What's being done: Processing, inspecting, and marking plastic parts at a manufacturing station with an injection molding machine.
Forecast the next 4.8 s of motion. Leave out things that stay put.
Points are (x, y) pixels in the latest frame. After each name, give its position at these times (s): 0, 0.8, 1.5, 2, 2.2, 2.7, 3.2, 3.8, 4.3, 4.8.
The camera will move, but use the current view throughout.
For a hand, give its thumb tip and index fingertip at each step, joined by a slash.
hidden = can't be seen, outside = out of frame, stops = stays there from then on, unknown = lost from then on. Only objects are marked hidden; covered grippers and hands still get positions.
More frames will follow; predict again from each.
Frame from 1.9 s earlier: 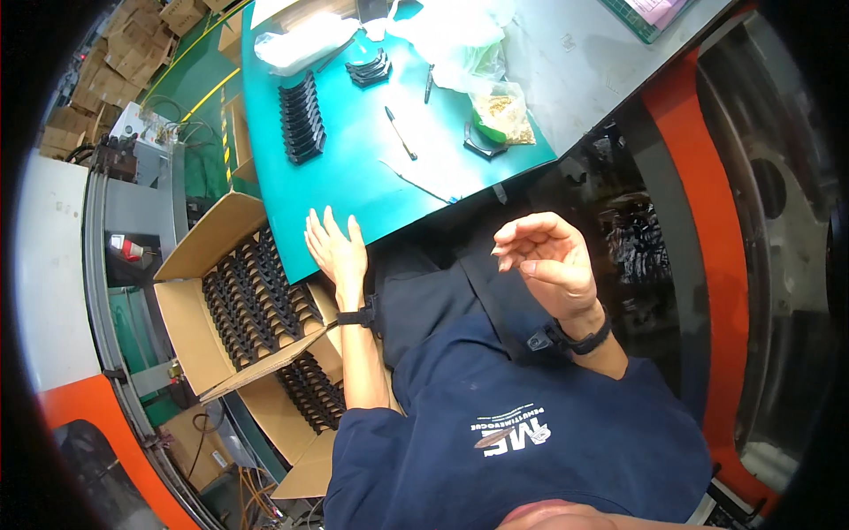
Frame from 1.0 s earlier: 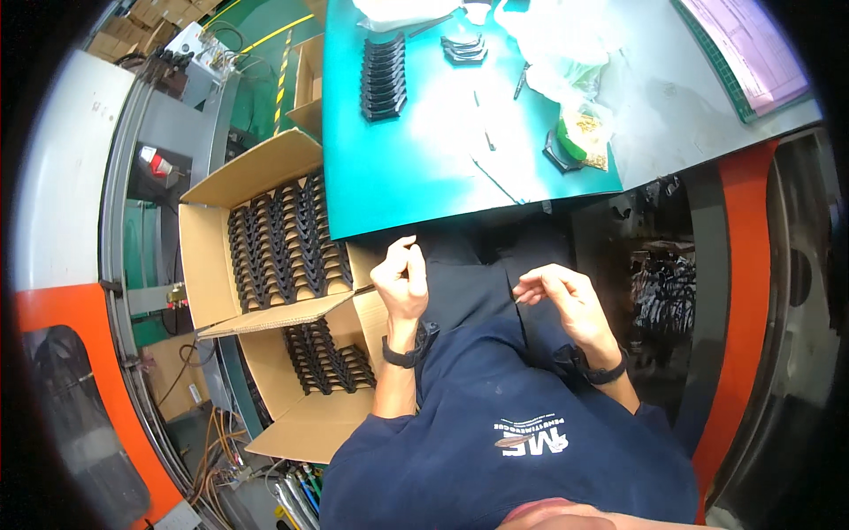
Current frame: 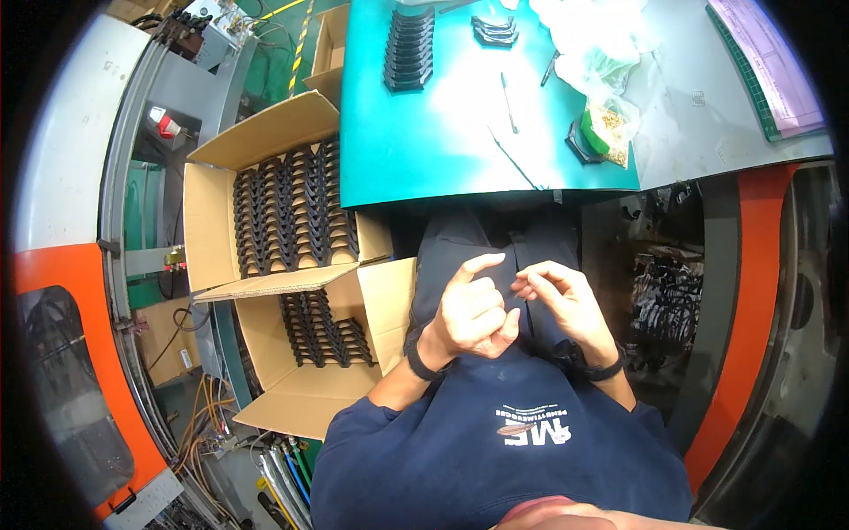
left hand: (509, 305)/(494, 322) (509, 300)/(495, 316) (520, 294)/(504, 305) (522, 293)/(505, 303) (522, 294)/(504, 302) (523, 292)/(506, 298) (521, 287)/(507, 294) (523, 285)/(506, 292) (489, 263)/(478, 284) (502, 271)/(484, 293)
right hand: (529, 279)/(519, 278) (523, 285)/(514, 281) (526, 283)/(516, 282) (527, 285)/(520, 282) (527, 286)/(520, 282) (528, 282)/(522, 282) (530, 281)/(522, 281) (541, 275)/(533, 275) (565, 276)/(556, 232) (559, 283)/(551, 243)

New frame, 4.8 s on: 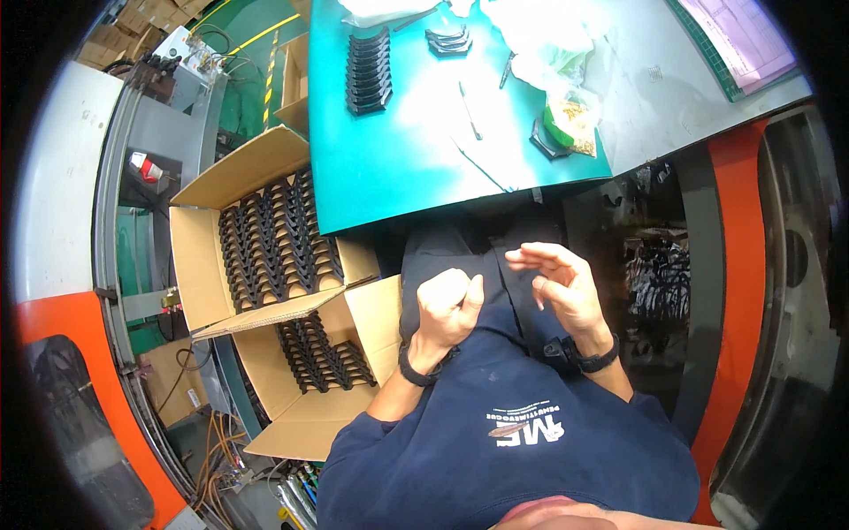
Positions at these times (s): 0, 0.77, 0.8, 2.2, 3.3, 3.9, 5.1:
yellow and black pen: (470, 111) (470, 111) (470, 111) (470, 111) (428, 65) (408, 96) (411, 113)
left hand: (478, 276)/(464, 300) (467, 270)/(459, 294) (468, 271)/(460, 294) (464, 291)/(455, 313) (371, 111)/(358, 126) (347, 114)/(351, 128) (347, 123)/(350, 134)
right hand: (536, 281)/(523, 242) (537, 307)/(496, 259) (538, 308)/(496, 259) (502, 291)/(493, 286) (417, 77)/(401, 73) (384, 102)/(383, 101) (382, 116)/(384, 111)

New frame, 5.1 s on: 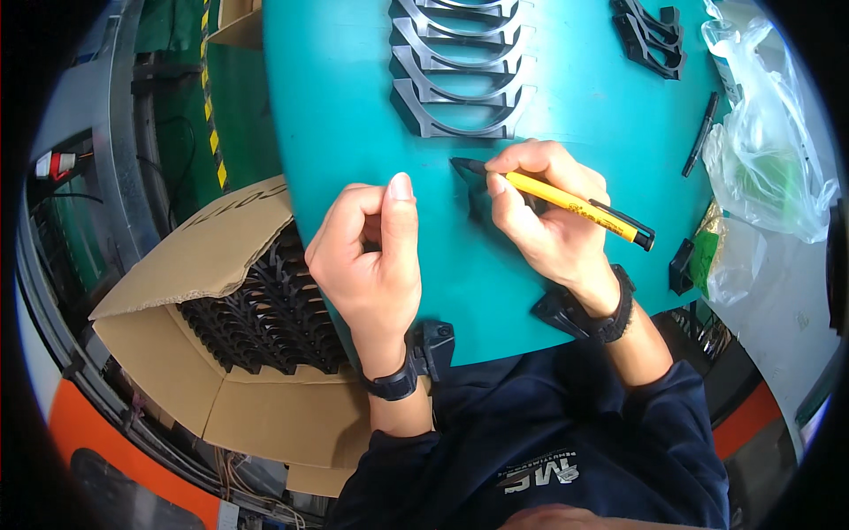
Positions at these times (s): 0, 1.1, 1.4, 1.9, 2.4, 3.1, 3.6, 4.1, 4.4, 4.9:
yellow and black pen: (554, 197) (560, 196) (561, 197) (628, 218) (675, 208) stops
left hand: (394, 182)/(401, 206) (400, 180)/(397, 209) (398, 180)/(396, 209) (396, 175)/(400, 200) (392, 154)/(392, 177) (380, 89)/(376, 103) (441, 88)/(370, 90) (435, 118)/(422, 131) outside (684, 510)/(691, 500)
right hand: (491, 185)/(496, 168) (492, 180)/(500, 165) (498, 175)/(502, 162) (575, 201)/(574, 175) (699, 271)/(708, 227) (670, 482)/(681, 474) (627, 529)/outside (636, 520)/(628, 524) unknown

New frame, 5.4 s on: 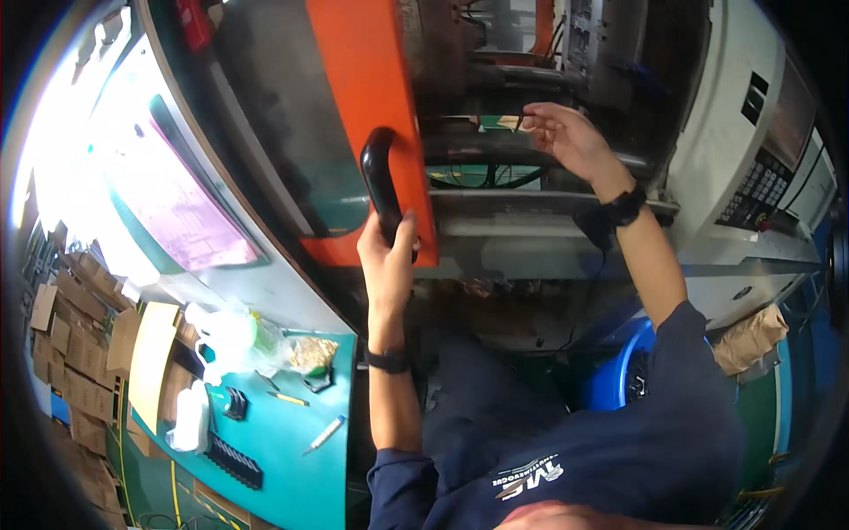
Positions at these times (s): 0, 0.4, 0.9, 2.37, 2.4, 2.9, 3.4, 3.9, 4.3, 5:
orange sliding machine door with window: (325, 119) (228, 25) outside stops
black curved plastic molding: hidden hidden hidden (464, 50) (462, 51) (475, 49) (414, 115) (434, 155) (430, 184) (275, 317)
black curved plastic molding: hidden hidden hidden (465, 21) (465, 21) (465, 21) (465, 21) (475, 19) (482, 19) (529, 24)
left hand: (413, 214)/(412, 223) (365, 238)/(357, 254) (348, 297)/(339, 300) (412, 184)/(421, 199) (411, 185)/(418, 199) (417, 180)/(425, 195) (427, 127)/(438, 134) (456, 154)/(458, 164) (451, 189)/(456, 195) (309, 300)/(304, 300)
right hand: (543, 110)/(529, 110) (503, 27)/(499, 31) (507, 19)/(505, 28) (477, 59)/(480, 53) (479, 60)/(483, 54) (485, 53)/(490, 45) (438, 128)/(440, 112) (483, 4)/(485, 10) (481, 2)/(485, 9) (515, 15)/(511, 20)

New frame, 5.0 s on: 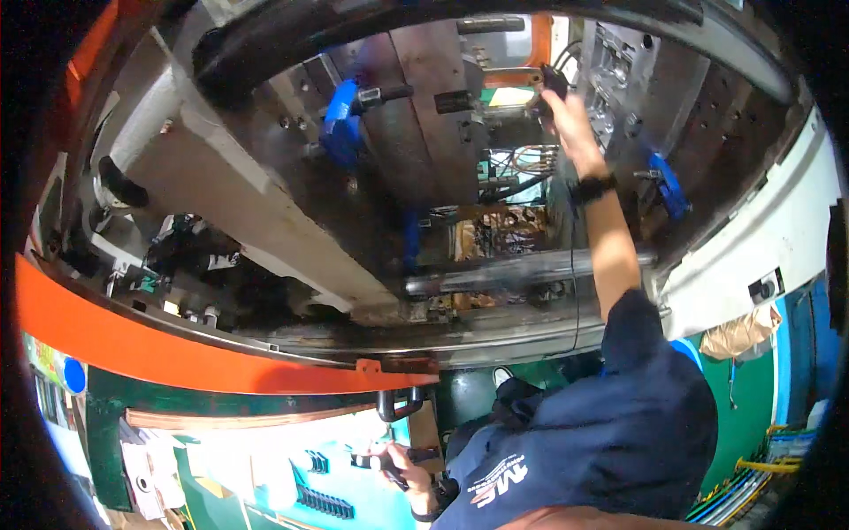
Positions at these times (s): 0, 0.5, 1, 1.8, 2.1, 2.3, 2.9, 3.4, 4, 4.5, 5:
black curved plastic molding: (385, 464) (406, 431) (391, 480) (389, 518) (389, 518) (389, 518) (389, 518) (389, 518) hidden hidden hidden
black curved plastic molding: (552, 86) (542, 347) (419, 433) (374, 469) (374, 469) (374, 469) (374, 469) (374, 469) hidden hidden hidden
small brass insert: hidden hidden hidden hidden hidden hidden (470, 440) (492, 443) (610, 92) (580, 51) (582, 52)
small brass insert: hidden hidden hidden hidden hidden hidden (474, 443) (526, 417) (589, 378) (617, 357) (619, 350)
left hand: (399, 441)/(392, 437) (419, 411)/(422, 411) (397, 472)/(390, 475) (367, 411)/(367, 409) (369, 412)/(368, 410) (367, 415)/(366, 414) (466, 446)/(468, 439) (495, 432)/(498, 431) (608, 92)/(601, 87) (584, 43)/(579, 42) (589, 39)/(584, 39)
right hand: (541, 92)/(534, 93) (529, 357)/(525, 350) (425, 439)/(427, 438) (463, 452)/(460, 445) (502, 423)/(500, 420) (492, 431)/(490, 427) (457, 410)/(440, 436) (486, 401)/(472, 422) (593, 348)/(572, 363) (618, 330)/(597, 341) (621, 323)/(598, 336)

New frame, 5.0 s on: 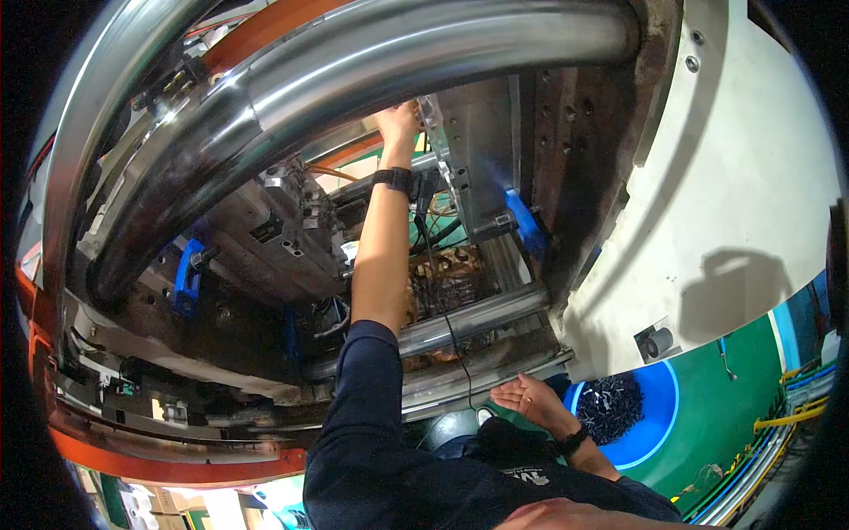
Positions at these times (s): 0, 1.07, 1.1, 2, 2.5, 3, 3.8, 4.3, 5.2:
small brass insert: (527, 399) (516, 354) (522, 352) (512, 312) (445, 210) (419, 106) (424, 104) hidden hidden
left hand: (415, 87)/(415, 87) (481, 255)/(484, 245) (498, 305)/(506, 287) (503, 323)/(508, 315) (441, 215)/(441, 209) (417, 105)/(416, 102) (420, 100)/(415, 100) (423, 112)/(407, 95) (511, 316)/(516, 309)
right hand: (523, 372)/(500, 388) (537, 330)/(505, 337) (539, 316)/(505, 322) (522, 274)/(486, 278) (506, 287)/(487, 296) (504, 331)/(492, 340) (501, 338)/(490, 346) (495, 346)/(482, 354) (541, 271)/(511, 270)

